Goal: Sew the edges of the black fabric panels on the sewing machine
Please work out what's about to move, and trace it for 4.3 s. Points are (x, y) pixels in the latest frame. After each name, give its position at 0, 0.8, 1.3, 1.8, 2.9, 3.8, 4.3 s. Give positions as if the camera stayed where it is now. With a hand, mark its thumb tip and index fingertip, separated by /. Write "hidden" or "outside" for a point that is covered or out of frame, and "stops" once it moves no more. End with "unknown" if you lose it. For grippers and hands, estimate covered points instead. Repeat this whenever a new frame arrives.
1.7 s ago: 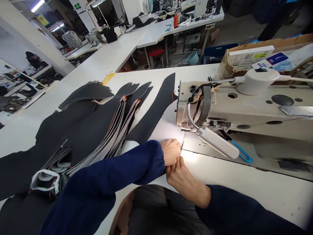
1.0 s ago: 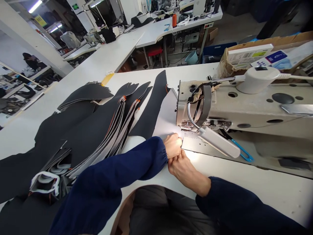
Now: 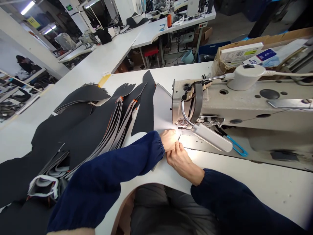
light grey fabric panel: (163, 111) (162, 110) (162, 110) (161, 107) (161, 106) (161, 107) (160, 103)
left hand: (177, 143)/(174, 143) (175, 142)/(177, 141) (166, 145)/(172, 142) (168, 136)/(173, 135) unknown
right hand: (175, 153)/(171, 149) (180, 144)/(178, 140) (173, 149)/(173, 143) (156, 150)/(158, 142) (160, 149)/(159, 148) (181, 144)/(181, 143) (183, 142)/(183, 140)

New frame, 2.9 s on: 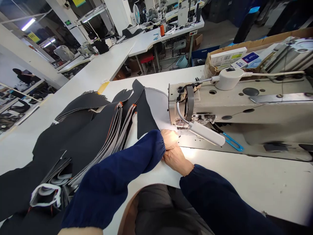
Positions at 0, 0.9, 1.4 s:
right hand: (161, 150)/(160, 149) (180, 143)/(180, 143) (183, 141)/(182, 140)

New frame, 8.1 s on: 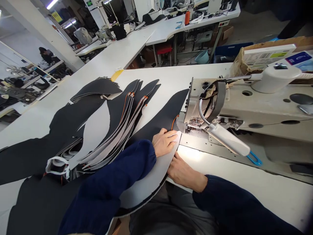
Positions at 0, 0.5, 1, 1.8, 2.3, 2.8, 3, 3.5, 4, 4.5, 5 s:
black fabric panel with orange trim: (157, 124) (157, 124) (160, 122) (160, 124) (160, 126) (159, 121) (159, 121) (160, 115) (161, 110) (159, 107) (157, 106)
light grey fabric panel: (153, 175) (153, 174) (156, 172) (161, 176) (174, 137) (175, 133) (175, 130) (174, 127) (174, 122) (173, 118) (174, 114)
left hand: (175, 142)/(178, 137) (175, 142)/(178, 137) (179, 140)/(182, 135) (187, 146)/(189, 132) (180, 157)/(184, 142) (182, 155)/(183, 143) (182, 151)/(184, 141) (183, 149)/(184, 144) (183, 146)/(185, 142) stops
right hand: (167, 169)/(166, 169) (168, 168)/(167, 169) (172, 166)/(171, 166) (180, 167)/(176, 163) (173, 193)/(170, 175) (179, 175)/(175, 163) (177, 180)/(172, 166) (177, 173)/(173, 162) (177, 167)/(173, 159) (181, 162)/(177, 159) (181, 155)/(178, 148)

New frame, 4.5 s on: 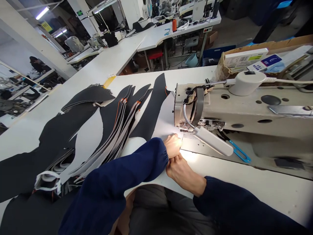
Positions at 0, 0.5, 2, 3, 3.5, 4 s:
black fabric panel with orange trim: (151, 111) (149, 110) (146, 116) (143, 117) (142, 116) (141, 115)
light grey fabric panel: (165, 121) (165, 117) (162, 110) (158, 110) (158, 108) (156, 106)
left hand: (177, 147)/(177, 145) (176, 147)/(177, 143) (177, 145)/(179, 141) (173, 146)/(175, 144) (176, 143)/(178, 140) (180, 138)/(181, 135)
right hand: (175, 164)/(172, 162) (175, 157)/(172, 150) (176, 154)/(174, 149) (186, 147)/(182, 145) (184, 144)/(181, 143) (185, 144)/(182, 142)

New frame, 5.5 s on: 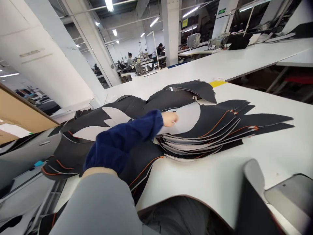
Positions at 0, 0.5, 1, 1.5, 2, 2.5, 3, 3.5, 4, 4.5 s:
black fabric panel with orange trim: (208, 119) (208, 119) (208, 119) (210, 121) (204, 126) (249, 168) (262, 179) (275, 183) (291, 192) (293, 192)
light grey fabric panel: (185, 119) (185, 119) (185, 119) (185, 116) (188, 116) (237, 214) (220, 225) (223, 228) outside (236, 234)
white fabric tie loop: hidden (144, 118) (116, 115) (83, 112) hidden hidden hidden hidden hidden hidden
left hand: (176, 125)/(174, 129) (140, 107)/(141, 109) (149, 106)/(149, 104) (195, 132)/(194, 122) (189, 118)/(196, 114) outside outside/(310, 232) outside outside outside

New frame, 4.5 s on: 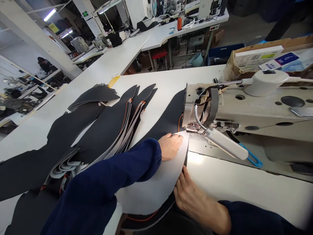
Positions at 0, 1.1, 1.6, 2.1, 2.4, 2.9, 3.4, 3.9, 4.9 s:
black fabric panel with orange trim: (162, 125) (157, 129) (157, 126) (159, 120) (161, 116) (158, 111) (155, 111) stops
light grey fabric panel: (157, 178) (175, 136) (174, 133) (173, 130) (172, 128) (172, 123) (173, 118) (172, 116) (170, 113)
left hand: (182, 151)/(184, 144) (183, 160)/(184, 150) (184, 155)/(185, 148) (182, 151)/(184, 147) (180, 156)/(182, 151) (178, 153)/(182, 147) (182, 149)/(183, 145) (179, 150)/(179, 149) (180, 148)/(184, 144)
right hand: (178, 194)/(174, 182) (178, 194)/(173, 177) (176, 188)/(171, 175) (174, 180)/(169, 169) (179, 176)/(176, 176) (175, 168)/(173, 171) (178, 164)/(174, 162) (179, 159)/(175, 152) (188, 149)/(183, 145)

